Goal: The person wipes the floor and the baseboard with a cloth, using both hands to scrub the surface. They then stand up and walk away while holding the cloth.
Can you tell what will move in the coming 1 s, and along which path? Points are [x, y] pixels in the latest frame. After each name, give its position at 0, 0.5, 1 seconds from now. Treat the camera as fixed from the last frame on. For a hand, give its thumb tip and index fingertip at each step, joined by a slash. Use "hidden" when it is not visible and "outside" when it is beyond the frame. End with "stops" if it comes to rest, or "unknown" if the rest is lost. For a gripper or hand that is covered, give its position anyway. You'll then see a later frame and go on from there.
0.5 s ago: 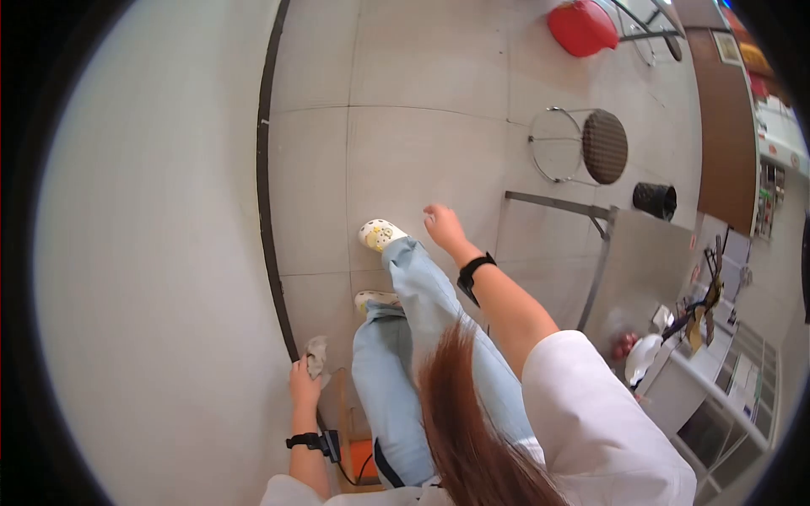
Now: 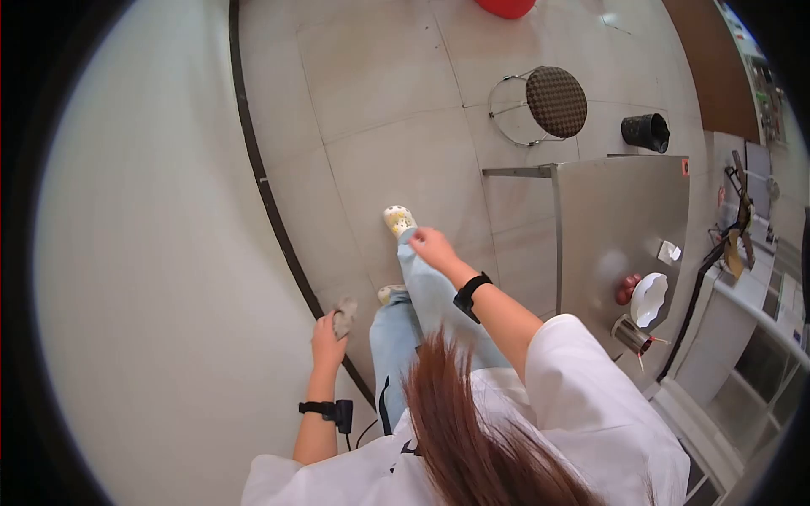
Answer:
crumpled gray cloth: [344, 318] [434, 150] [540, 127]
left hand: [344, 336]/[334, 312] [453, 179]/[412, 110] [421, 54]/[419, 49]
right hand: [409, 241]/[413, 240] [426, 137]/[429, 133] [548, 113]/[563, 121]

